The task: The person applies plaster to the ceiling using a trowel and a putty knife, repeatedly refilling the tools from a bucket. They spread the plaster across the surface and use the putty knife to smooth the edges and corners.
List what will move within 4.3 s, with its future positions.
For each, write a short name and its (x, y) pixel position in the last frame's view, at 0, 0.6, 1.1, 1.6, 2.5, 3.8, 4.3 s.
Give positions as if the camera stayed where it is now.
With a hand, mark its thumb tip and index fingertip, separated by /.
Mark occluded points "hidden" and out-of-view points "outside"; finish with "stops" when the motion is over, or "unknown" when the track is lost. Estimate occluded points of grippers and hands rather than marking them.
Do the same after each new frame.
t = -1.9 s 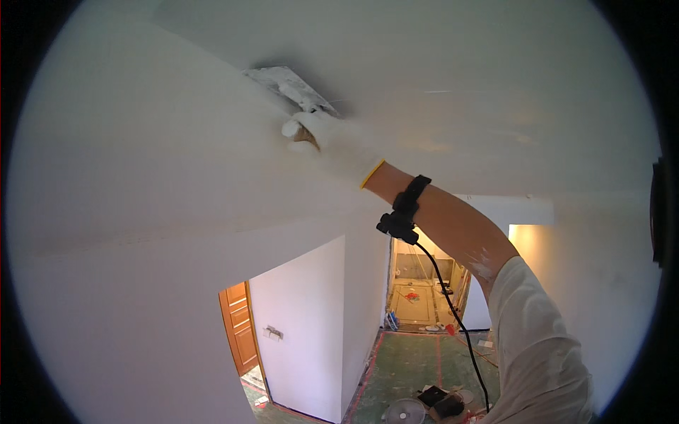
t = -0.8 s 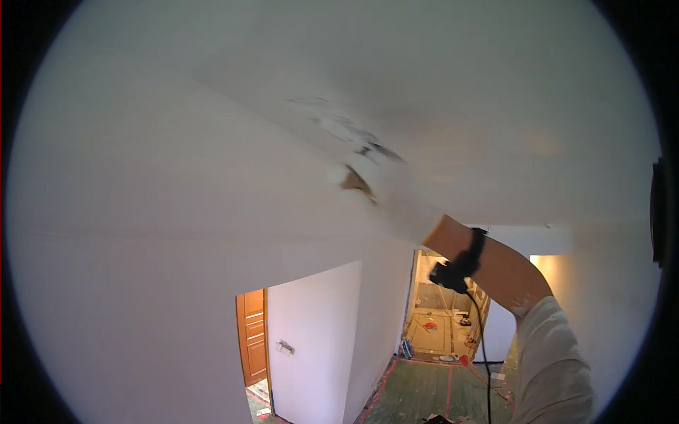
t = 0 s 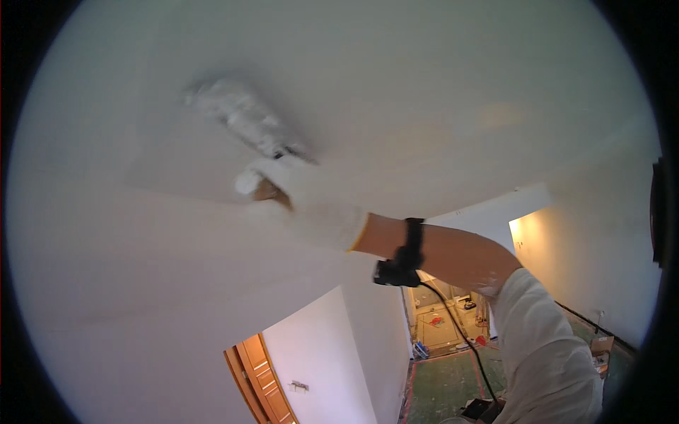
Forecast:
rectangular steel plastering trowel: (248, 122) (450, 53) outside hidden hidden hidden hidden
left hand: outside outside outside outside (570, 392)/(563, 387) unknown
right hand: (263, 205)/(261, 180) (453, 136)/(443, 93) (262, 46)/(266, 35) unknown

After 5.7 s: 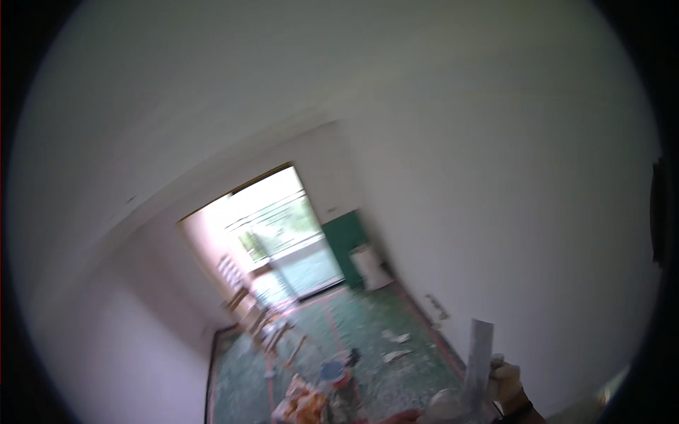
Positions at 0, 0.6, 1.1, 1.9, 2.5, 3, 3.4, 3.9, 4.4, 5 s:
rectangular steel plastering trowel: (478, 366) hidden hidden outside hidden hidden hidden outside outside outside
wide putty knife: (442, 407) outside outside hidden hidden hidden hidden outside hidden hidden
left hand: (435, 422)/(436, 422) outside outside unknown
right hand: (497, 373)/(483, 370) (437, 412)/(437, 412) (405, 415)/(407, 414) outside unknown

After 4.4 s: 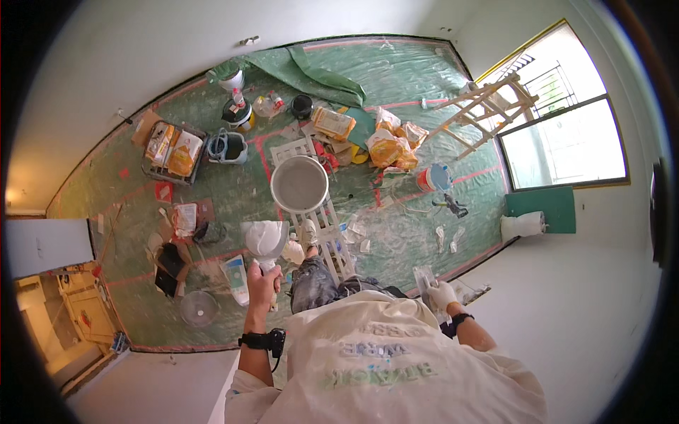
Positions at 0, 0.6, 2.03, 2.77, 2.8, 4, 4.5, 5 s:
rectangular steel plastering trowel: (426, 287) (311, 190) (433, 201) (497, 299) (495, 303) (490, 376) hidden hidden
wide putty knife: (264, 242) (264, 244) (398, 199) (509, 302) (506, 306) hidden hidden hidden
left hand: (278, 266)/(274, 263) (280, 256)/(273, 255) (364, 207)/(379, 204) (501, 290)/(526, 295) (497, 292)/(524, 299) (593, 253)/(597, 249) (639, 281)/(642, 277) unknown
right hand: (429, 288)/(433, 288) (311, 186)/(312, 184) (456, 218)/(452, 209) (488, 313)/(495, 294) (488, 314)/(494, 295) (484, 380)/(495, 368) unknown

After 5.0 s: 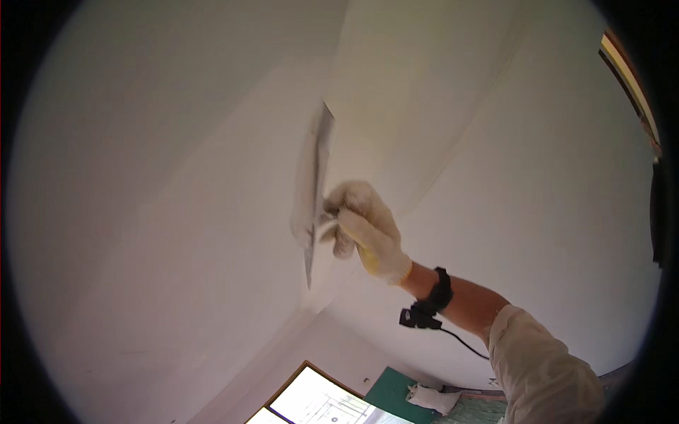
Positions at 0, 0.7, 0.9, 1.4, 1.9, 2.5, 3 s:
rectangular steel plastering trowel: (314, 191) (307, 240) (322, 218) (494, 59) (546, 112) (535, 62) (532, 28)
left hand: (289, 322)/(287, 317) (288, 375)/(288, 370) (279, 409)/(279, 405) (487, 348)/(474, 354) (575, 129)/(574, 137) (556, 84)/(556, 85) (553, 62)/(553, 63)
right hand: (348, 231)/(338, 222) (335, 274)/(341, 248) (348, 264)/(354, 238) (506, 97)/(506, 93) (550, 113)/(548, 114) (539, 63)/(537, 64) (533, 30)/(532, 29)

